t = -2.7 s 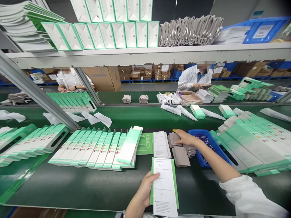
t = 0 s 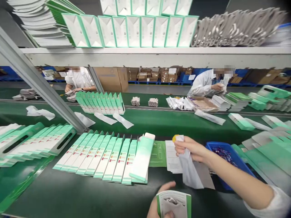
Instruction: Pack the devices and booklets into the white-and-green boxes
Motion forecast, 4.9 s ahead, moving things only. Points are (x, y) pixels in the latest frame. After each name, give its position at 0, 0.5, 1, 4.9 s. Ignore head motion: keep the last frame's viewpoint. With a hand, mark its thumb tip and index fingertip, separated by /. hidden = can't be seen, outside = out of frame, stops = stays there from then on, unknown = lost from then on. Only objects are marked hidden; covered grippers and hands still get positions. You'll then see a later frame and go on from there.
green booklet with white leaflet: (174, 205) outside (179, 205) (199, 190)
grey fabric pouch: (173, 207) outside (179, 196) hidden
device in white sleeve: (187, 163) (205, 200) (217, 190) (200, 205)
left hand: (179, 216)/(178, 192) outside (179, 199)/(175, 184) (183, 199)/(189, 189)
right hand: (174, 142)/(179, 144) (195, 174)/(194, 173) (212, 172)/(204, 158) (203, 187)/(201, 176)

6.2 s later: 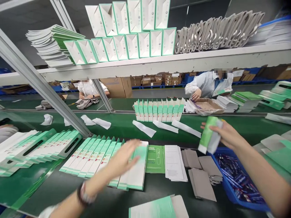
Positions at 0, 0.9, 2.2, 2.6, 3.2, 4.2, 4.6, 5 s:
green booklet with white leaflet: (208, 135) hidden (139, 181) (163, 201) (178, 213) outside outside outside
device in white sleeve: (216, 138) hidden (148, 185) (173, 207) outside outside outside outside
row of white-and-green boxes: (159, 110) (165, 98) (83, 164) (96, 160) stops
flattened white-and-green box: (157, 208) (157, 208) (157, 208) (157, 208) (157, 208) outside (149, 188) (144, 165)
white-and-green box: hidden hidden hidden hidden (51, 141) (88, 157) stops
left hand: (138, 157)/(142, 143) (141, 98)/(137, 94) (60, 155)/(60, 150) (63, 157)/(61, 151) (53, 149)/(52, 144) outside (148, 217)/(147, 180) (148, 169)/(141, 150)

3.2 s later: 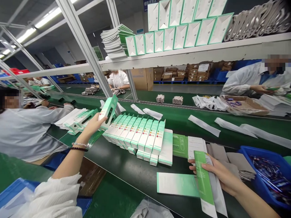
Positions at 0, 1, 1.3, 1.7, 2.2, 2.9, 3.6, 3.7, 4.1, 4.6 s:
green booklet with white leaflet: (204, 182) (250, 210) (264, 212) (257, 210) (255, 197) (235, 160) (213, 175) (203, 178) (205, 175) hidden
device in white sleeve: (217, 189) outside outside outside (277, 203) (249, 173) (224, 178) (212, 181) (210, 176) (205, 180)
flattened white-and-green box: (177, 184) (183, 189) (176, 159) (169, 144) (165, 142) stops
white-and-green box: (108, 111) (133, 126) (133, 126) (133, 126) (135, 124) (193, 173) (207, 179) (210, 182) (210, 177) (209, 181)
left hand: (109, 118)/(106, 115) (173, 202)/(187, 190) (181, 174)/(180, 150) (177, 146)/(170, 131) (143, 120)/(133, 111) (195, 180)/(198, 161) (224, 198)/(211, 167) (223, 195)/(213, 169) (217, 189)/(210, 165) (214, 193)/(209, 168)
right hand: (200, 162)/(195, 153) (255, 192)/(237, 180) (270, 197)/(251, 185) (260, 197)/(242, 186) (260, 186)/(244, 174) (247, 146)/(238, 143) (216, 186)/(209, 159) (214, 192)/(204, 161) (218, 185)/(210, 173) (230, 190)/(220, 183)

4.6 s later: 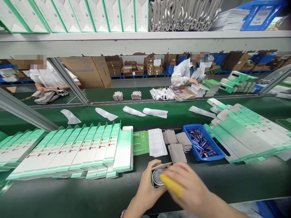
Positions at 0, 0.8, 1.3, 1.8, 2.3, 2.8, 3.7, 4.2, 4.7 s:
white-and-green box: (161, 176) (162, 176) (164, 176) (164, 170) (162, 169) (161, 174) (163, 178) (161, 111) (182, 106)
blue batteries: hidden (204, 144) (164, 176) (164, 171) hidden hidden hidden hidden hidden
left hand: (166, 185)/(160, 163) (170, 184)/(163, 166) (175, 194)/(165, 167) (156, 175)/(163, 161) (160, 181)/(162, 176) (163, 180)/(162, 179) (158, 186)/(161, 182) unknown
right hand: (173, 182)/(165, 179) (203, 143)/(206, 145) (176, 174)/(180, 160) (170, 165)/(165, 156) (169, 166)/(164, 164) (169, 177)/(163, 165) (167, 181)/(161, 177) (167, 114)/(169, 113) (151, 125)/(151, 120)

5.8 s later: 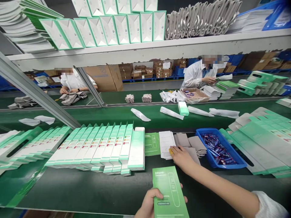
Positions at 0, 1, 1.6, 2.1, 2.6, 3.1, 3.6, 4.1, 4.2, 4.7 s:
green booklet: (169, 193) (164, 182) (186, 185) (179, 180) (182, 179) (177, 172) (183, 175) (179, 161) (178, 162) (179, 164)
white leaflet: (167, 145) (176, 186) (176, 186) (171, 182) (173, 180) (170, 174) (175, 184) (171, 170) (171, 171) (170, 165)
grey fabric pouch: (181, 140) (181, 140) (181, 140) (182, 140) (182, 140) (185, 142) (173, 166) (169, 156) (169, 158) (168, 163)
device in white sleeve: (140, 114) (140, 114) (140, 114) (140, 114) (140, 114) (140, 114) (140, 114) (140, 114) (175, 110) (179, 107)
left hand: (164, 194)/(182, 187) (175, 184)/(176, 173) (174, 177)/(175, 171) (168, 174)/(168, 168) (170, 172)/(171, 166) (168, 168)/(168, 162) (168, 160)/(169, 158) (168, 153)/(165, 148) (167, 154)/(164, 150) (165, 158)/(165, 155)
right hand: (174, 157)/(171, 154) (179, 172)/(174, 162) (184, 153)/(179, 147) (186, 142)/(181, 136) (183, 138)/(181, 133) (182, 136)/(180, 134) (174, 158)/(169, 152) (172, 125)/(171, 121) (173, 114)/(173, 110) (175, 100)/(175, 102)

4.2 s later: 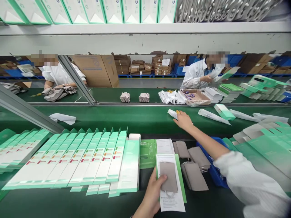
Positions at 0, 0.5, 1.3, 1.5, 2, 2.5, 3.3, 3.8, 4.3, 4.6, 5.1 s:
green booklet: (179, 179) (180, 184) outside outside (165, 197) (166, 199) (182, 184) (178, 186) (173, 189) (178, 189) (178, 193)
white leaflet: (171, 194) (170, 187) outside outside (170, 203) (171, 214) (174, 210) (168, 211) (165, 215) (169, 215) (169, 217)
grey fabric pouch: (169, 177) (168, 185) outside outside (171, 206) (170, 216) hidden hidden hidden hidden hidden
device in white sleeve: (176, 116) (182, 112) hidden hidden hidden outside outside outside outside outside outside
left hand: (167, 174)/(162, 163) (165, 181)/(163, 171) outside outside (173, 197)/(169, 178) (166, 188)/(168, 178) (175, 213)/(169, 179) (162, 206)/(163, 182) outside/(156, 198) (44, 167)/(36, 153) unknown
right hand: (173, 120)/(174, 115) (178, 105)/(177, 107) (192, 185)/(192, 179) (194, 193)/(182, 175) (192, 191)/(184, 164) (178, 191)/(173, 174) (183, 176)/(182, 164) (181, 176)/(176, 164) (174, 178)/(171, 164) (179, 180)/(177, 164) (179, 185)/(179, 168)

